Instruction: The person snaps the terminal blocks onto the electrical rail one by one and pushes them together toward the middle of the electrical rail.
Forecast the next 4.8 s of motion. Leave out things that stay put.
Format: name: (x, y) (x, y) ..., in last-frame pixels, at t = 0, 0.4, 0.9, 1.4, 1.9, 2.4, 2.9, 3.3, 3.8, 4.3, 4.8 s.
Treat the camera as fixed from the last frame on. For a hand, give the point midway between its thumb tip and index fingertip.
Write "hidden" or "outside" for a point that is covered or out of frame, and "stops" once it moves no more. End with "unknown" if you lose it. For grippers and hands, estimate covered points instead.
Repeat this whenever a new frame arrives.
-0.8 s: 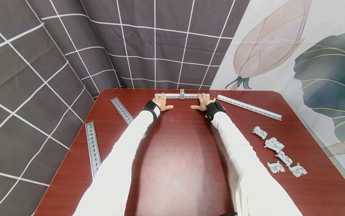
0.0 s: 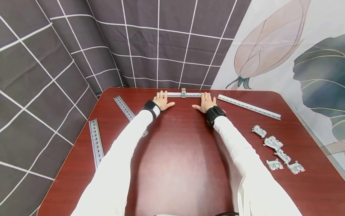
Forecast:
slotted metal rail: (129, 114) (129, 114) (129, 114) (154, 113) (176, 115) (183, 122) (184, 128) stops
grey terminal block: hidden (238, 151) (238, 151) (238, 151) (238, 151) (238, 151) (238, 151) (238, 151) (238, 151) (233, 146) (210, 139)
left hand: (171, 97) (137, 105) (124, 111) (138, 112) (152, 117) (159, 126) (161, 133) (161, 134) (161, 135) (158, 135) (158, 136)
right hand: (199, 99) (162, 114) (140, 133) (170, 124) (196, 121) (206, 127) (209, 133) (225, 127) (245, 150) (239, 151) (215, 137)

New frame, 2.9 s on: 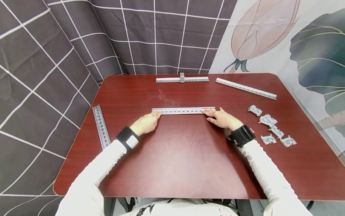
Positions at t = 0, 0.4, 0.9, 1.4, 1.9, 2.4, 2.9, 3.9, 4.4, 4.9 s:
grey terminal block: (234, 129) (234, 129) (234, 129) (230, 125) (207, 119) (170, 113) (158, 111) hidden hidden hidden
left hand: (161, 117) (162, 118) (162, 118) (159, 119) (159, 120) (156, 122) (156, 123) stops
right hand: (207, 115) (222, 109) (241, 129) (235, 130) (212, 119) (175, 113) (163, 110) (159, 110) stops

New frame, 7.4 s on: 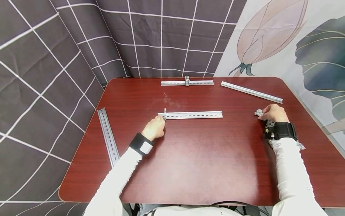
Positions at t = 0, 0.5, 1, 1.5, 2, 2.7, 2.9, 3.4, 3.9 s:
grey terminal block: (260, 113) (261, 113) (238, 106) (198, 110) (180, 114) (173, 114) (173, 113) (172, 114) hidden
right hand: (265, 116) (268, 116) (244, 107) (203, 109) (184, 114) (177, 115) stops

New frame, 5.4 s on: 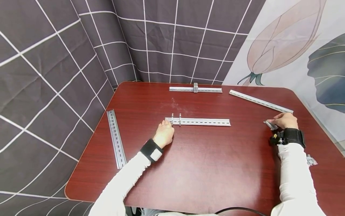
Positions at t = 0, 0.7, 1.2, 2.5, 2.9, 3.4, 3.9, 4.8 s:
grey terminal block: (271, 125) (269, 124) (254, 117) (222, 119) (222, 120) (221, 119) (221, 119) (215, 119)
right hand: (277, 121) (275, 128) (259, 119) (228, 120) (226, 121) (227, 121) (229, 121) (222, 120)

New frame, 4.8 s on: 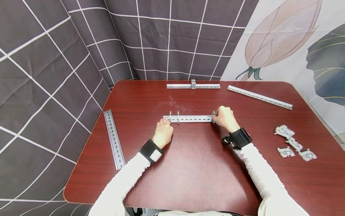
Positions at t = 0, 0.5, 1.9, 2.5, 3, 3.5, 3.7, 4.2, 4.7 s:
grey terminal block: (178, 117) (178, 117) (178, 117) (178, 117) (178, 116) (181, 116) (185, 115) (191, 115) (195, 115)
grey terminal block: (213, 117) (209, 117) (199, 117) stops
right hand: (221, 118) (216, 118) (204, 118) (186, 117) (182, 121) (185, 121) (189, 120) (197, 120) (201, 120)

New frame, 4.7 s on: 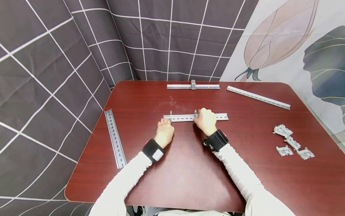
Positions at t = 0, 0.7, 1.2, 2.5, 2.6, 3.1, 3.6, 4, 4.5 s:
grey terminal block: (171, 116) (171, 116) (171, 116) (172, 115) (172, 115) (176, 115) (183, 115) (189, 114) (193, 113)
right hand: (202, 119) (201, 117) (202, 117) (173, 119) (173, 119) (177, 119) (185, 119) (192, 119) (197, 119)

